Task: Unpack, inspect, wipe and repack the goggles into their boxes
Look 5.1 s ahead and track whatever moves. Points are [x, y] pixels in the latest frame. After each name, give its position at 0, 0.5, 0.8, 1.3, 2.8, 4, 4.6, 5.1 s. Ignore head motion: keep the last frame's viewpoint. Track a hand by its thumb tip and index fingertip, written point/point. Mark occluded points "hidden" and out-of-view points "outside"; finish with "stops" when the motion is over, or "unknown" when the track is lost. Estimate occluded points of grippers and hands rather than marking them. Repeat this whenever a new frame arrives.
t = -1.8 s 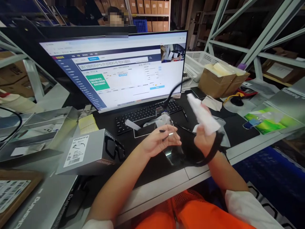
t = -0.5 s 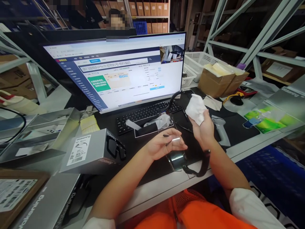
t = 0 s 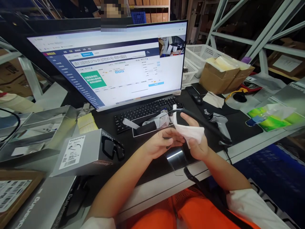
clear goggles with black arms: [174, 141] [165, 130] [162, 129] [163, 125] [152, 132] [141, 114] [135, 110] [115, 111]
white wiping tissue: [189, 131] [178, 131] [179, 131] [217, 130] [189, 113] [240, 91] hidden hidden
left hand: [174, 142]/[181, 135] [167, 132]/[170, 123] [164, 131]/[164, 120] [165, 128]/[153, 120] [152, 135]/[139, 122] [147, 115]/[135, 112] [139, 115]/[123, 113] [123, 111]/[108, 110]
right hand: [193, 141]/[180, 122] [187, 144]/[174, 123] [193, 132]/[175, 121] [204, 142]/[193, 120] [196, 114]/[189, 115] [241, 90]/[247, 87] unknown

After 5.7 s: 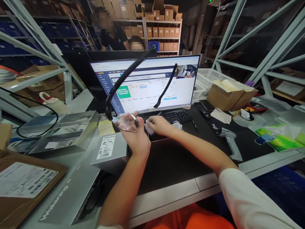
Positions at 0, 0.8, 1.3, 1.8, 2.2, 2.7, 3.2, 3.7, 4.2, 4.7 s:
clear goggles with black arms: [131, 120] [147, 117] [151, 121] [154, 122] [156, 122] [166, 127] [174, 135] [181, 143] [162, 119] [168, 122]
translucent protective strip: hidden [209, 111] [212, 118] [210, 115] [212, 118] [209, 116] [211, 122] [216, 126] [187, 100] [177, 119]
left hand: [140, 117]/[128, 116] [151, 120]/[139, 112] [155, 120]/[145, 113] [155, 123]/[146, 115] [156, 123]/[146, 114] [159, 126]/[152, 117] [164, 129]/[157, 120] [168, 134]/[159, 127] [163, 120]/[156, 116] [172, 125]/[162, 118]
right hand: [148, 123]/[148, 126] [210, 99]/[211, 101] [206, 109]/[207, 111] [205, 112]/[207, 113] [207, 110]/[202, 112] [204, 112]/[202, 116] [202, 113]/[199, 116] [203, 112]/[202, 116] [180, 112]/[177, 115] [179, 121]/[178, 124]

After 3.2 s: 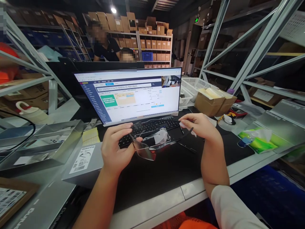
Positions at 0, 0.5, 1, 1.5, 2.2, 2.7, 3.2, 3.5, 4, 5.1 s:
clear goggles with black arms: [152, 144] [159, 152] [143, 128] [150, 130] [147, 123] [133, 122] [128, 117] [156, 133] [158, 139] [180, 155]
translucent protective strip: [190, 129] [194, 133] [167, 109] [159, 127] [148, 122] [133, 117] [130, 115] [159, 129] [164, 136] [182, 150]
light grey drawstring pouch: [161, 136] [161, 136] [161, 136] [161, 136] [161, 136] [159, 135] [181, 135] [184, 154] [170, 152] hidden
left hand: [142, 138]/[132, 130] [146, 143]/[134, 137] [142, 129]/[138, 125] [153, 133]/[145, 127] [148, 129]/[142, 126] [133, 125]/[130, 123] [131, 126]/[129, 122] [154, 139]/[153, 131] [152, 141]/[146, 131] [177, 158]/[170, 151]
right hand: [181, 121]/[179, 124] [181, 120]/[182, 123] [160, 120]/[159, 123] [160, 129]/[161, 132] [157, 127]/[154, 126] [162, 132]/[162, 134] [187, 134]/[191, 137] [180, 141]/[183, 144] [169, 140]/[173, 146] unknown

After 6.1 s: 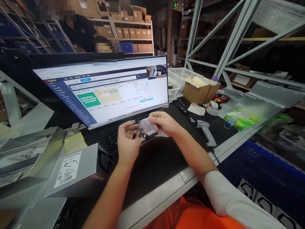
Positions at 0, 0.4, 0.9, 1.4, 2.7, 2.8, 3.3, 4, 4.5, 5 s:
clear goggles with black arms: [148, 130] [150, 124] [144, 133] hidden hidden hidden hidden hidden hidden hidden
translucent protective strip: [147, 125] [143, 119] hidden hidden hidden hidden hidden hidden hidden hidden
light grey drawstring pouch: [160, 130] [162, 134] [143, 145] [142, 158] [165, 144] [163, 146] [170, 128] [150, 138] [154, 141] [161, 140]
left hand: [144, 131]/[134, 124] [143, 135]/[146, 134] [136, 138]/[137, 140] [136, 135]/[140, 134] [136, 127]/[142, 124] [135, 129]/[138, 130] [142, 142]/[147, 135] [146, 147]/[143, 125] [144, 147]/[151, 129] [146, 147]/[154, 134]
right hand: [146, 118]/[153, 124] [152, 114]/[158, 121] [146, 123]/[153, 129] [145, 151]/[137, 139] [159, 128]/[160, 135] [153, 136]/[164, 142] [190, 98]/[173, 108] [164, 129]/[156, 131] [163, 132]/[155, 134] [171, 131]/[170, 134]

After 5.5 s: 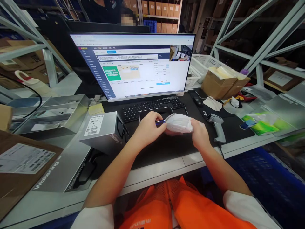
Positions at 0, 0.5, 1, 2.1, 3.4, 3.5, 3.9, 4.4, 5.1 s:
light grey drawstring pouch: [179, 124] [178, 123] [167, 132] [158, 138] [179, 131] [179, 129] [190, 122] [196, 119] [191, 138]
black glasses case: [155, 113] [155, 113] [155, 113] [155, 113] [162, 114] [164, 113] [164, 108] [162, 100] [160, 149]
silver inner box tray: [156, 114] [156, 114] [156, 114] [156, 114] [161, 116] [162, 117] [164, 120] [160, 125] [160, 125]
left hand: [164, 124]/[162, 122] [164, 124]/[162, 131] [167, 132]/[163, 135] [153, 140]/[153, 140] [159, 116]/[154, 118] [158, 114]/[156, 117] [155, 113]/[152, 118] [152, 113]/[149, 120] [150, 154]/[154, 153]
right hand: [191, 119]/[187, 125] [189, 120]/[188, 129] [170, 127]/[175, 136] [170, 136]/[175, 142] [190, 129]/[190, 125] [191, 129]/[189, 126] [201, 124]/[200, 123] [208, 123]/[207, 121] [208, 138]/[207, 131]

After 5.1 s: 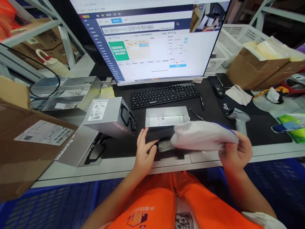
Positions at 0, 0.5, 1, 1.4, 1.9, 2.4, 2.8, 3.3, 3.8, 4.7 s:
light grey drawstring pouch: [203, 136] [168, 145] [168, 142] [170, 146] [170, 144] [170, 141] [170, 145] hidden hidden hidden
black glasses case: [164, 143] [168, 154] [170, 150] [171, 148] [171, 149] [171, 145] [170, 143] [162, 144] [157, 145] [155, 144]
left hand: [154, 146]/[159, 144] [161, 151]/[158, 144] [158, 152]/[159, 144] [158, 152]/[155, 153] [162, 148]/[159, 147] [167, 148]/[164, 135] [167, 155]/[168, 140] [160, 156]/[157, 133] [145, 141]/[144, 153] [152, 141]/[153, 137]
right hand: [226, 141]/[226, 131] [186, 145]/[183, 146] [182, 140]/[184, 143] [189, 144]/[185, 140] [182, 140]/[187, 147] [185, 145]/[179, 140] [172, 156]/[168, 133] [168, 156]/[160, 135] [169, 152]/[159, 132] [152, 137]/[154, 140]

